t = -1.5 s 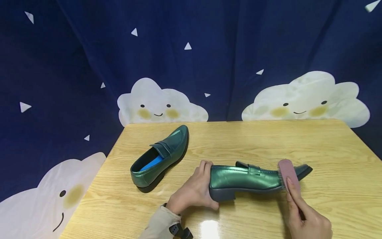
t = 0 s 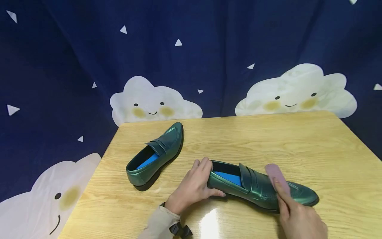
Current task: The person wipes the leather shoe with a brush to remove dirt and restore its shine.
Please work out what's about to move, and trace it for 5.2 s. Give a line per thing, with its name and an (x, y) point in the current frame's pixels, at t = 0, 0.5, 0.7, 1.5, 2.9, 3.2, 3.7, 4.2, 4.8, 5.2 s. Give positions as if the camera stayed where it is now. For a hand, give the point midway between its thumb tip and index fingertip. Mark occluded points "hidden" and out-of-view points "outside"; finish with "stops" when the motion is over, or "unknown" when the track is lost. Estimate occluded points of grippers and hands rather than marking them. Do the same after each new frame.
green leather loafer: (258, 187) (247, 177) stops
pink shoe brush: (278, 181) (279, 178) (287, 170) (285, 168) (274, 171) (276, 170) (255, 176) (276, 170) (256, 177) (268, 190)
left hand: (219, 183) (213, 176) (217, 178) (219, 182) stops
right hand: (282, 188) (282, 183) (288, 176) (287, 174) (277, 178) (277, 177) (257, 183) (275, 178) (261, 184) (278, 196)

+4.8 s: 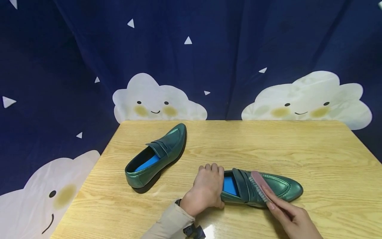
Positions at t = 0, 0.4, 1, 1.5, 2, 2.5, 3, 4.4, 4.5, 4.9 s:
pink shoe brush: (263, 188) (275, 202) (279, 205) (278, 191) (278, 190) (273, 191) (271, 194) (262, 188) (265, 188) (297, 183)
right hand: (268, 196) (286, 210) (290, 215) (282, 200) (285, 196) (280, 197) (277, 203) (268, 195) (276, 193) (300, 190)

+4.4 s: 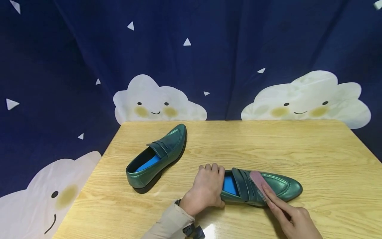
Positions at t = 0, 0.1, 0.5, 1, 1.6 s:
green leather loafer: (248, 187) (249, 187) (249, 187) (249, 187) (252, 175)
pink shoe brush: (261, 187) (265, 187) (296, 182) (284, 182) (282, 178)
left hand: (223, 188) (224, 188) (224, 188) (224, 188) (228, 174)
right hand: (268, 194) (275, 192) (299, 188) (290, 190) (290, 185)

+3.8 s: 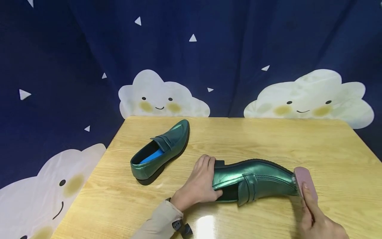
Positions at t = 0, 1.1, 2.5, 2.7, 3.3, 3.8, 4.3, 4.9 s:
pink shoe brush: hidden (284, 181) (255, 181) (246, 184) (219, 193) (253, 176) (258, 175) (272, 173)
left hand: (221, 173) (218, 181) stops

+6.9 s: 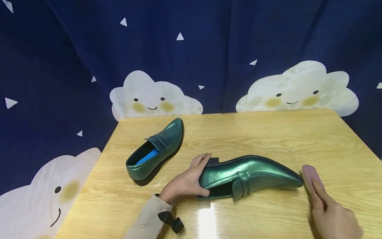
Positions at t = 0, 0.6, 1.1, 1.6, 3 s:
green leather loafer: (247, 176) (243, 162) (211, 157) (188, 148) (187, 151)
pink shoe brush: (314, 183) (309, 182) (309, 169) (298, 161) (300, 154)
left hand: (212, 171) (203, 154) (179, 161) (163, 161) (163, 160)
right hand: (319, 187) (314, 183) (315, 174) (305, 166) (300, 160)

